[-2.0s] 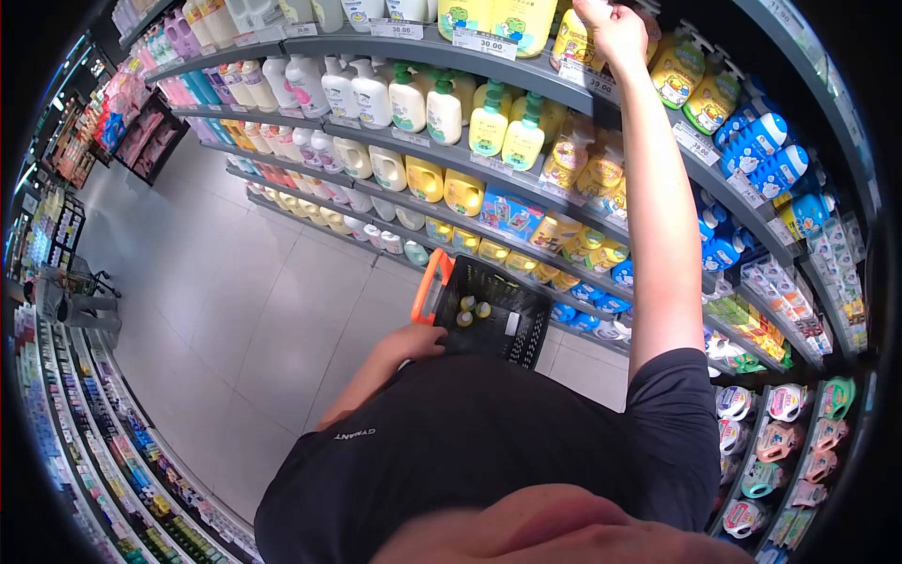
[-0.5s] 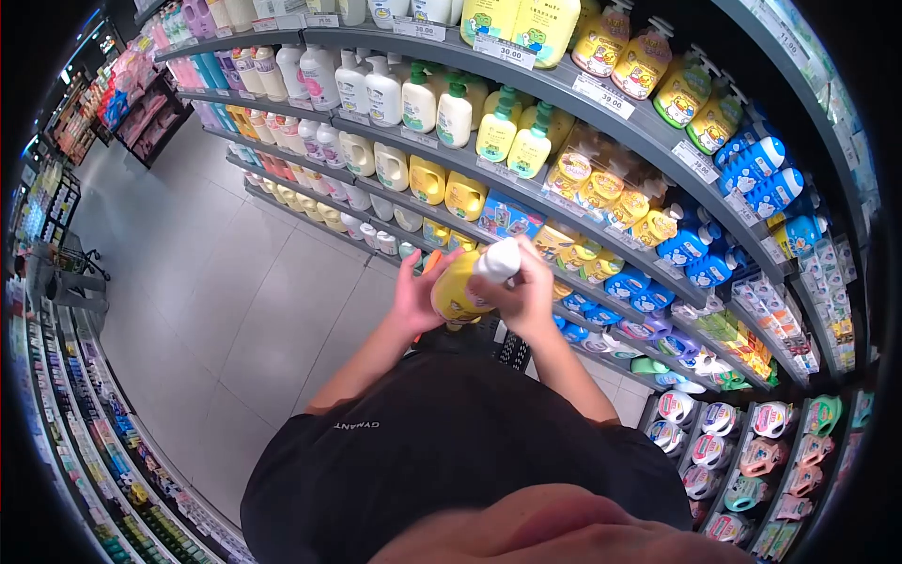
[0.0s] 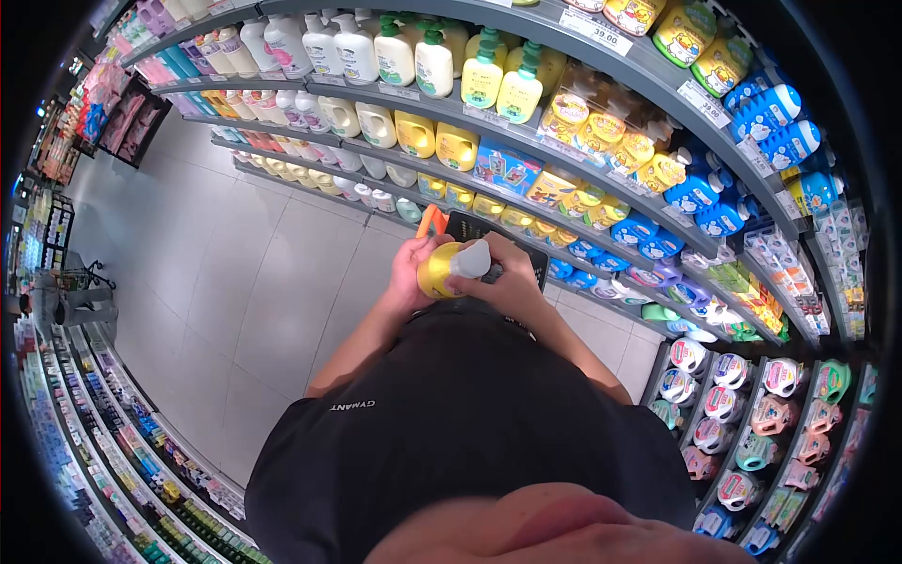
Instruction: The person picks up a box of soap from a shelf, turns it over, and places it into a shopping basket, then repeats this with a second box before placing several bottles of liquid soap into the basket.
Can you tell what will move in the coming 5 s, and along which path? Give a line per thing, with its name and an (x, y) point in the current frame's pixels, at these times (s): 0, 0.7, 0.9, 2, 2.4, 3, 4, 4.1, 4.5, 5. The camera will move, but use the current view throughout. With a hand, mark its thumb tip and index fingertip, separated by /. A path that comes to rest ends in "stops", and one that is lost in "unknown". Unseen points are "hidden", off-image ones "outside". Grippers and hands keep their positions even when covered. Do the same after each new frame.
yellow soap bottle with white pump: (447, 269) (446, 281) (446, 280) (490, 290) (490, 291) (475, 287) (454, 276) stops
black shopping basket with orange handle: (496, 247) (496, 247) (496, 247) (496, 247) (496, 247) (496, 247) (496, 247) (496, 247) (505, 260) (478, 267)
left hand: (423, 237)/(453, 240) (425, 252)/(436, 244) (429, 252)/(437, 244) (452, 298)/(457, 292) (464, 322)/(470, 320) (454, 340)/(461, 338) (476, 313)/(480, 307) (475, 310)/(479, 301) (436, 273)/(418, 254) (421, 271)/(413, 257)
right hand: (452, 285)/(468, 257) (471, 290)/(488, 273) (474, 288)/(487, 278) (484, 289)/(502, 281) (486, 284)/(499, 282) (476, 279)/(481, 282) (515, 321)/(516, 325) (528, 342)/(526, 337) (547, 346)/(545, 340) (536, 370)/(533, 369)

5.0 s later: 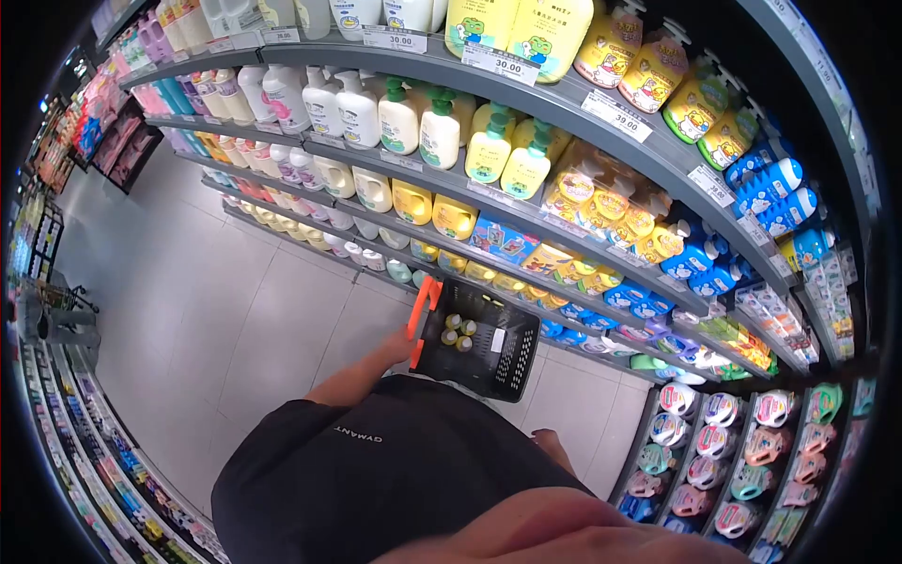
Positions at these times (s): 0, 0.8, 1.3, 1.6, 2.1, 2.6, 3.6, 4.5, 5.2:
black shopping basket with orange handle: (476, 341) (455, 338) (428, 326) (416, 320) stops
pale yellow bottle with green pump: (552, 34) (552, 34) (552, 34) (552, 34) (552, 34) (552, 34) (559, 26) (449, 166) (393, 288)
left hand: (417, 343)/(408, 328) (391, 327)/(392, 324) (354, 313)/(355, 307) (339, 309)/(339, 306) (318, 330)/(325, 326) (315, 320)/(328, 315) (325, 328)/(338, 319) (334, 319)/(358, 305) (387, 349)/(403, 296)
right hand: (531, 433)/(528, 432) (440, 481)/(434, 476) (439, 462)/(435, 456) (434, 458)/(430, 453) (439, 408)/(444, 402) (527, 83)/(575, 66) (528, 27)/(595, 32) (404, 198)/(460, 134) (360, 326)/(401, 257)

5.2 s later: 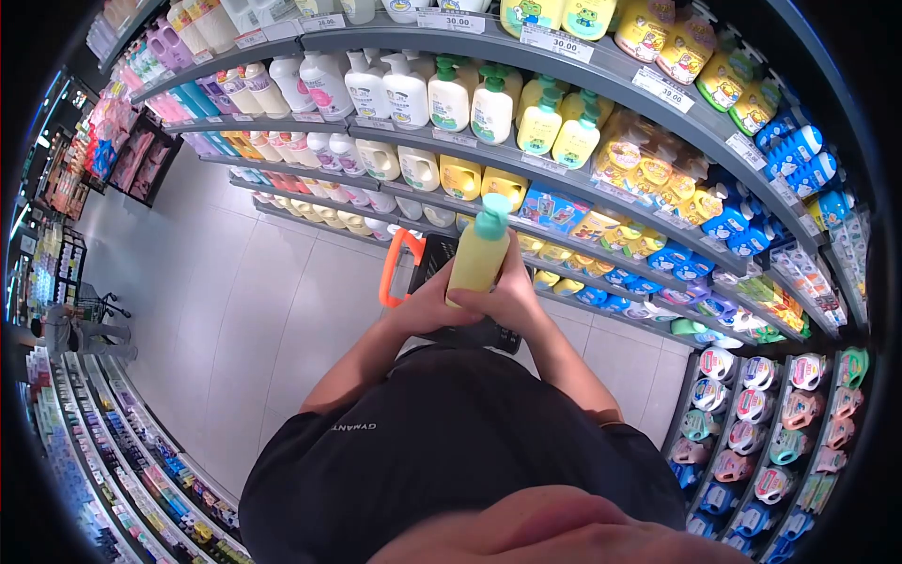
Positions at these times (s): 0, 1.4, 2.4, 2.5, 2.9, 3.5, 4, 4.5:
pale yellow bottle with green pump: (479, 257) (450, 289) (447, 309) (455, 312) (455, 309) (445, 305) stops
left hand: (478, 316)/(484, 265) (440, 330)/(441, 275) (428, 332)/(425, 315) (430, 338)/(428, 325) (445, 349)/(450, 347) (445, 354)/(450, 353) (442, 353)/(446, 354) (442, 340)/(449, 340)
right hand: (453, 295)/(484, 227) (453, 290)/(460, 266) (451, 314)/(459, 302) (457, 318)/(463, 306) (459, 317)/(460, 307) (448, 307)/(447, 306) (445, 307)/(444, 304) (467, 313)/(472, 295)

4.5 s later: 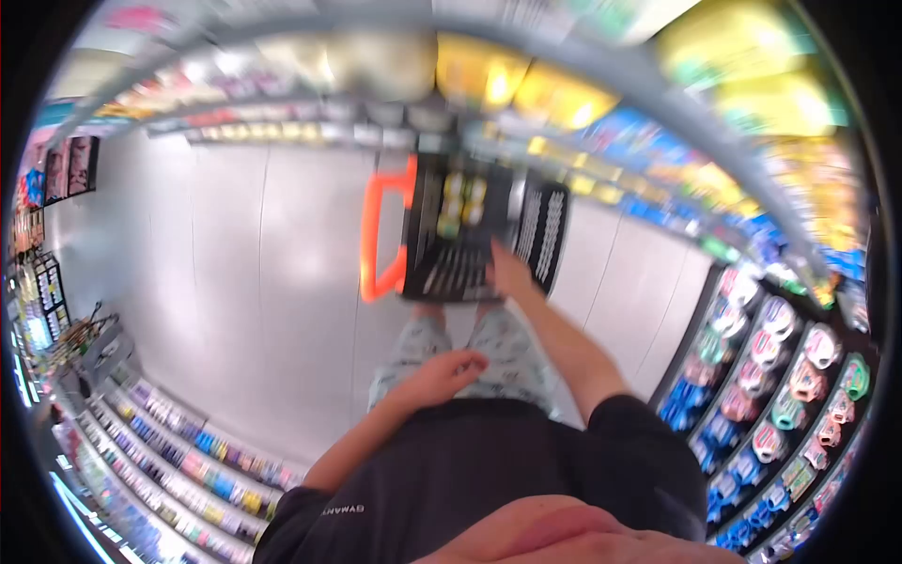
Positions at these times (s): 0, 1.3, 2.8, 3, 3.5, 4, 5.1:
pale yellow bottle with green pump: hidden hidden hidden outside (491, 552) (495, 516) (504, 509)
left hand: (475, 374)/(482, 363) (440, 478)/(442, 450) (479, 542)/(498, 512) (498, 543)/(518, 491) (506, 529)/(505, 470) (473, 498)/(461, 438) (480, 491)/(480, 448)

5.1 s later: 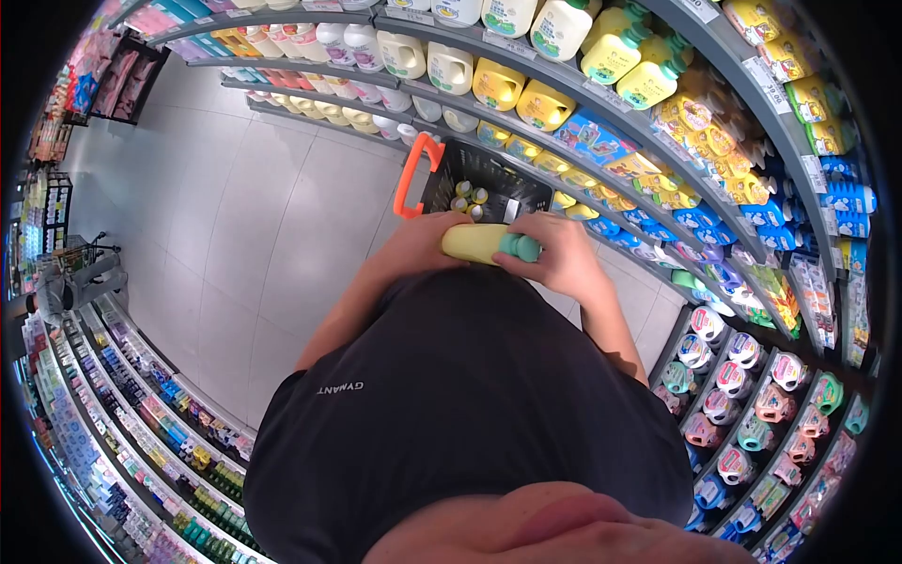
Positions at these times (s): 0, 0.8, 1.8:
left hand: (466, 265)/(471, 225) (482, 271)/(492, 231) (459, 250)/(461, 238)
right hand: (501, 259)/(516, 238) (483, 263)/(499, 241) (486, 237)/(497, 231)

